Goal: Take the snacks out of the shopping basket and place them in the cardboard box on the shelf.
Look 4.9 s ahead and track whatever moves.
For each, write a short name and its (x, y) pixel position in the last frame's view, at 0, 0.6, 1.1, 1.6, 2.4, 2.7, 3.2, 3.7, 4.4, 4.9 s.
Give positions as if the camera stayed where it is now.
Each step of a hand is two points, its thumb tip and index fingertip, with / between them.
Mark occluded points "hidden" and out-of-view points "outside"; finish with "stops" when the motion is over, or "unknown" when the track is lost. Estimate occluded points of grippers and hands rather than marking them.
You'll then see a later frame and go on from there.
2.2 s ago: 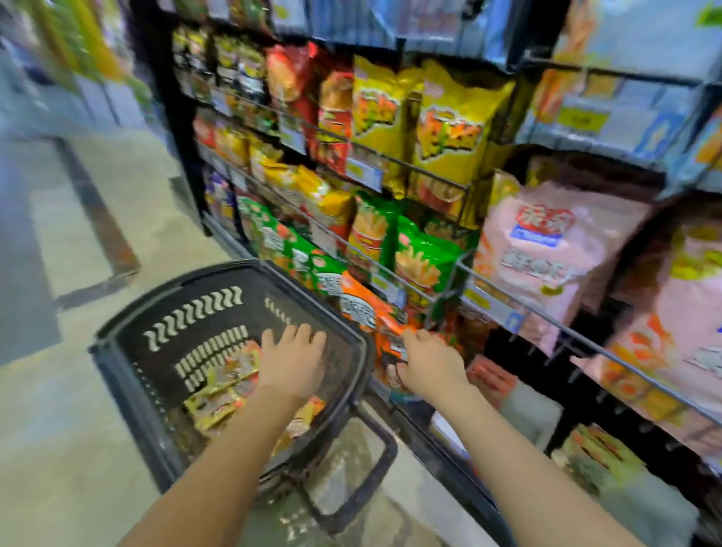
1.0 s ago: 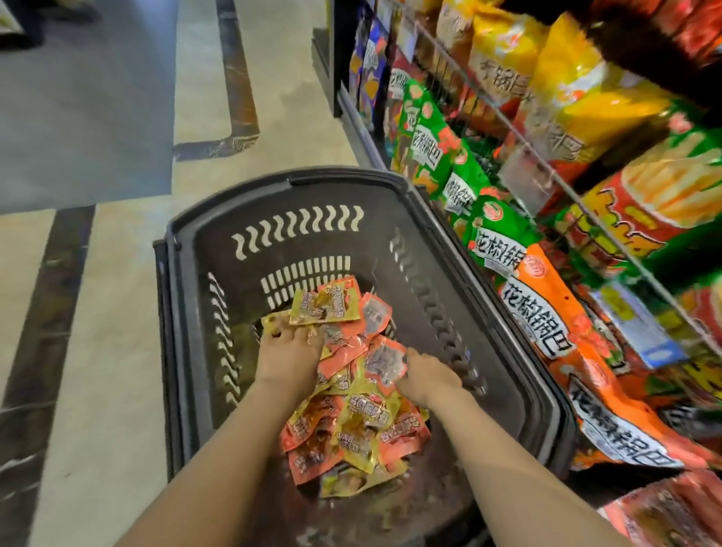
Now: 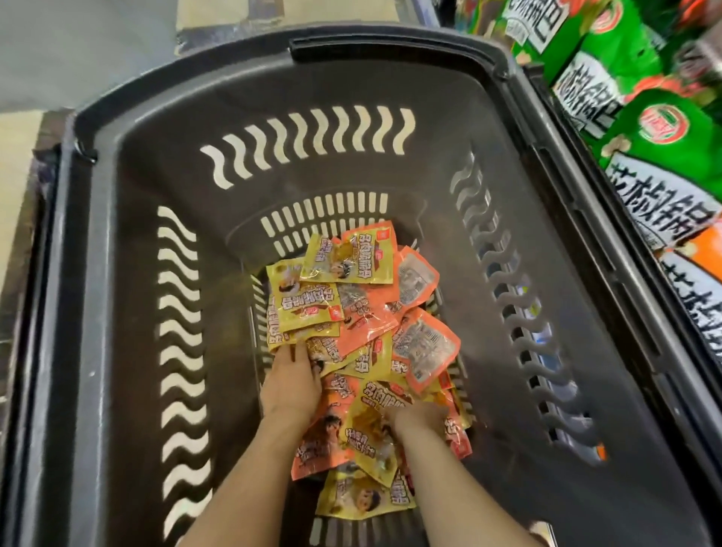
yellow snack packet: (372, 429) (372, 421) (376, 423) (393, 439) hidden hidden hidden outside outside outside
yellow snack packet: (329, 354) (327, 343) (328, 373) (299, 401) hidden hidden hidden outside outside outside
left hand: (315, 360)/(300, 334) (326, 354)/(302, 315) (347, 369)/(311, 337) (337, 362)/(295, 331) outside unknown
right hand: (388, 414)/(427, 415) (376, 406)/(406, 413) (377, 402)/(400, 409) (381, 405)/(398, 406) unknown

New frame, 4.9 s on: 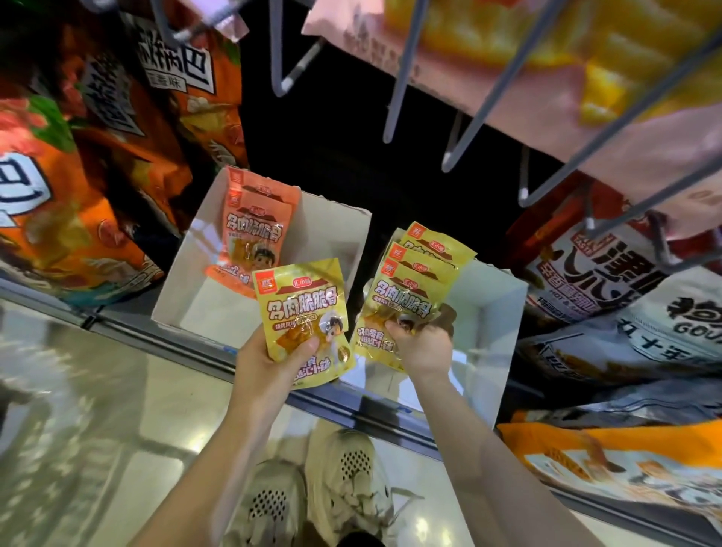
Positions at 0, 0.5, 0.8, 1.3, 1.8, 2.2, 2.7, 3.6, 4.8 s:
yellow snack packet: (396, 316) (399, 316) (418, 294) (418, 294) (418, 294) (418, 294) (418, 294) hidden hidden
yellow snack packet: (303, 323) (304, 322) (334, 321) (410, 305) (396, 342) (388, 346) (387, 348) hidden hidden
left hand: (317, 338)/(310, 320) (315, 336)/(311, 317) (331, 331)/(336, 317) (347, 332)/(334, 298) (329, 402)/(322, 338) (331, 396)/(322, 336) (305, 381)/(304, 347) unknown
right hand: (389, 317)/(404, 327) (400, 319)/(413, 344) (378, 328)/(409, 287) (402, 325)/(410, 317) (398, 352)/(405, 341) (393, 353)/(411, 372) (422, 347)/(442, 327) unknown

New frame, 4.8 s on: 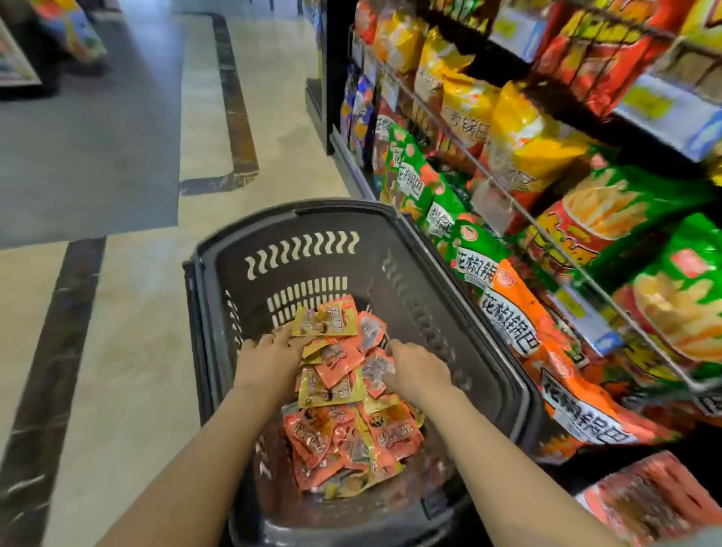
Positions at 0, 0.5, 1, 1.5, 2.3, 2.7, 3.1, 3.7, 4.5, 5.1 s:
yellow snack packet: (325, 320) (325, 320) (325, 318) (332, 308) (368, 368) (361, 375) (366, 370) (385, 343) (642, 497) outside
yellow snack packet: (315, 347) (315, 347) (315, 347) (317, 343) (324, 383) (320, 387) (319, 383) (323, 353) (484, 417) outside
left hand: (291, 360)/(304, 323) (291, 355)/(295, 333) (296, 347)/(297, 332) (294, 346)/(298, 326) (319, 380)/(304, 349) (315, 397)/(296, 369) (316, 383)/(304, 377) (333, 354)/(328, 349) (504, 437)/(497, 411) outside
right hand: (390, 366)/(389, 348) (352, 343)/(357, 341) (342, 330)/(340, 335) (352, 305)/(350, 309) (388, 341)/(390, 342) (362, 375)/(378, 359) (367, 368)/(378, 358) (381, 351)/(387, 342) (621, 482)/(621, 459) outside

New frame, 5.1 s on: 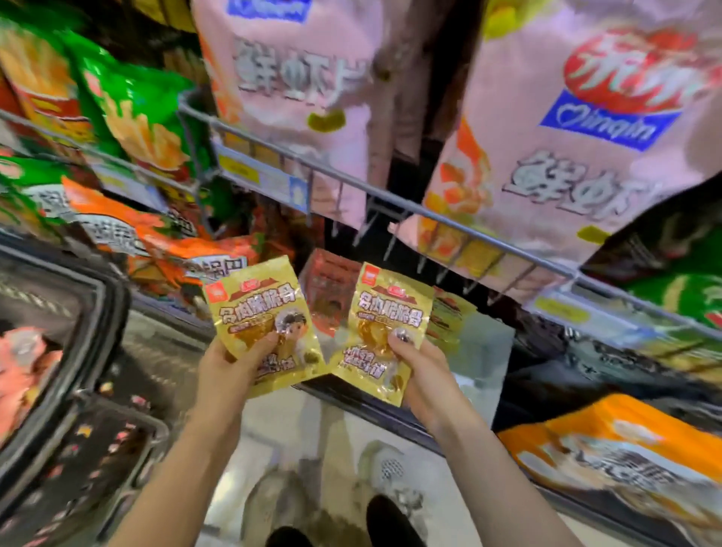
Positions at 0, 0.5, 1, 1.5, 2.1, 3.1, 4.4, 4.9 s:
yellow snack packet: (382, 334) (450, 357) (420, 362) (419, 365) (424, 350) (446, 336) stops
yellow snack packet: (265, 326) (348, 348) (351, 350) (361, 354) (365, 356) (403, 358) (420, 361) (418, 367)
left hand: (274, 334)/(269, 320) (358, 356)/(353, 345) (357, 358)/(354, 346) (366, 361)/(364, 349) (372, 362)/(370, 351) (401, 358)/(407, 351) (387, 372)/(384, 343) (374, 394)/(373, 362)
right hand: (384, 337)/(378, 328) (448, 365)/(450, 361) (421, 378)/(423, 370) (417, 376)/(421, 374) (422, 366)/(427, 364) (409, 361)/(406, 354) (425, 369)/(424, 368) (424, 377)/(439, 382)

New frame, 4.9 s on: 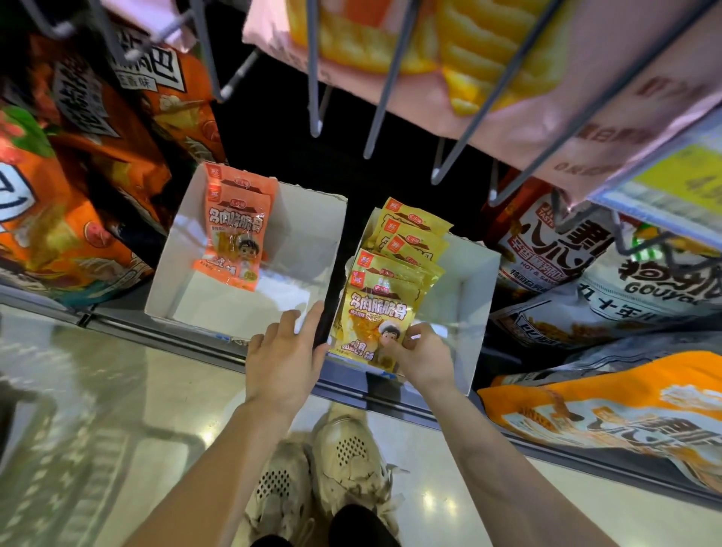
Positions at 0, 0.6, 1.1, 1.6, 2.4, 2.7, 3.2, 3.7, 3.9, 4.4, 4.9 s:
left hand: (315, 365)/(310, 323) (197, 371)/(195, 323) unknown
right hand: (383, 334)/(404, 337) (391, 316)/(399, 275) unknown

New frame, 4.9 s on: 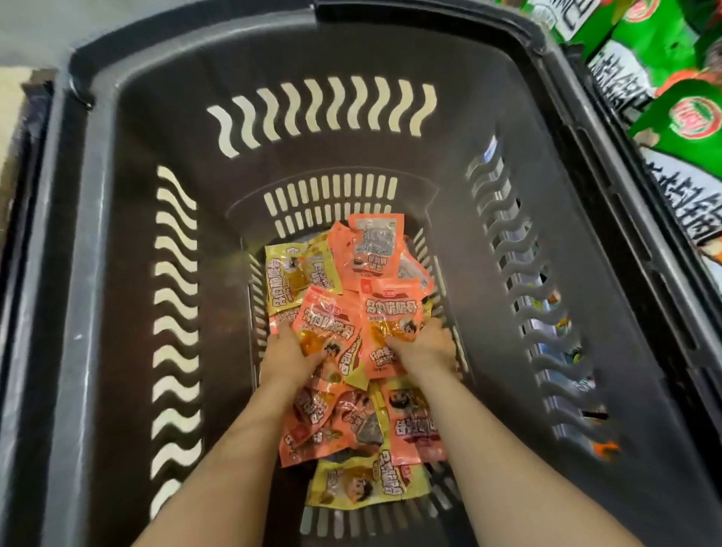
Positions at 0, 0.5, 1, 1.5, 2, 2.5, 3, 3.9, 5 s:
orange snack packet: (390, 325) (392, 329) (457, 298) hidden hidden outside outside outside outside
orange snack packet: (325, 332) (312, 328) (324, 272) (440, 345) outside outside outside outside outside
left hand: (326, 352)/(291, 326) (325, 330)/(296, 319) (342, 289)/(316, 267) outside/(509, 480) unknown
right hand: (384, 334)/(417, 328) (386, 327)/(398, 323) (446, 299)/(455, 290) unknown

